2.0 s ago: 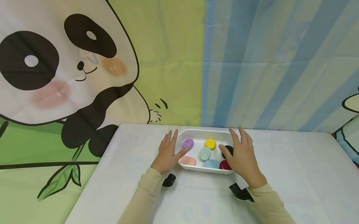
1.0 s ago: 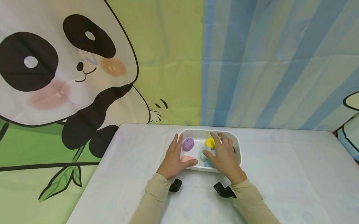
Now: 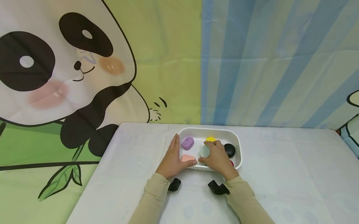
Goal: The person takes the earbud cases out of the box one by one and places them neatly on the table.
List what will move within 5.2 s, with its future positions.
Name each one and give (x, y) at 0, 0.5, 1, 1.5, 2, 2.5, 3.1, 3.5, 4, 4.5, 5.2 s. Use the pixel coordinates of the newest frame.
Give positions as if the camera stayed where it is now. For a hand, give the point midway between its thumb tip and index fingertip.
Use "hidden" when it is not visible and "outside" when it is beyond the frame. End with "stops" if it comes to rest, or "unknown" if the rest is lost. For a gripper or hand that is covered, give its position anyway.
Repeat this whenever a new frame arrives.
mint green earbud case: (205, 151) (205, 152) (206, 151) (210, 146) (222, 141) (236, 138) (248, 139) (249, 143) (247, 146) stops
right hand: (201, 151) (203, 153) (205, 149) (209, 144) (219, 140) (235, 136) (247, 138) (248, 144) (246, 147) (245, 147) (246, 140)

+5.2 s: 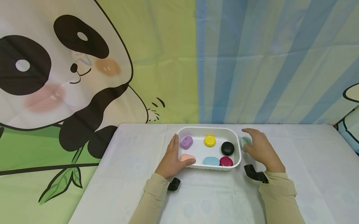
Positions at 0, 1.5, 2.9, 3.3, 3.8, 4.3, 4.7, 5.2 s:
black earbud case: (227, 148) (223, 148) (218, 145) (217, 147) (216, 147) (217, 145) (221, 142) (229, 140)
right hand: (244, 138) (221, 147) (220, 149) (218, 151) (217, 151) (219, 147) (220, 144) (229, 143)

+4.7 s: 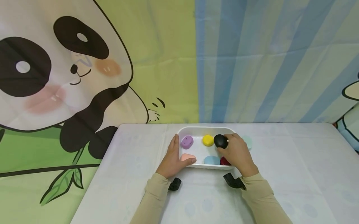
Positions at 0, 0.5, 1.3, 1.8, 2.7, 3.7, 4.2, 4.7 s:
black earbud case: (221, 141) (229, 139) (243, 137) (253, 137) (261, 140) (260, 143) stops
right hand: (221, 144) (229, 142) (243, 140) (253, 139) (261, 142) (263, 144) (260, 140) (252, 138)

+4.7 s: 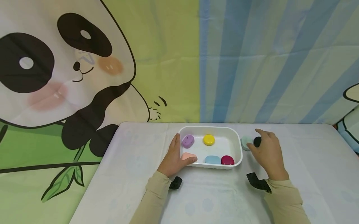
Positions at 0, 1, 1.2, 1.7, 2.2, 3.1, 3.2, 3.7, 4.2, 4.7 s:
light blue oval earbud case: (213, 160) (213, 160) (213, 160) (212, 159) (211, 156) (211, 153) (212, 152) (217, 147) (228, 144) (239, 143)
right hand: (253, 138) (218, 152) (215, 155) (212, 159) (210, 158) (212, 156) (212, 155) (218, 150) (229, 147) (240, 146)

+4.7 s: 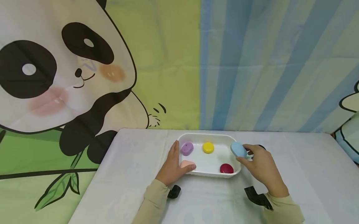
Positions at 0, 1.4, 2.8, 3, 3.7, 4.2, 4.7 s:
light blue oval earbud case: (238, 150) (271, 146) (275, 151) stops
right hand: (239, 154) (272, 150) (278, 153) (278, 153) (269, 146) (251, 147) (234, 154)

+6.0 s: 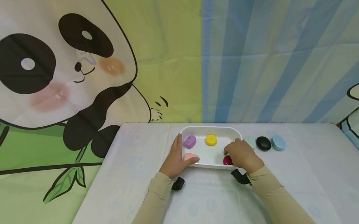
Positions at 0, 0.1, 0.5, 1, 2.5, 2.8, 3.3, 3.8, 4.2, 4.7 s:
crimson round earbud case: (228, 161) (227, 160) (225, 159) (224, 158) (225, 149) (231, 147) (241, 148) (251, 148) (253, 150) (253, 156)
right hand: (227, 158) (227, 159) (224, 160) (224, 159) (227, 152) (232, 150) (242, 151) (251, 152) (255, 153) (254, 159)

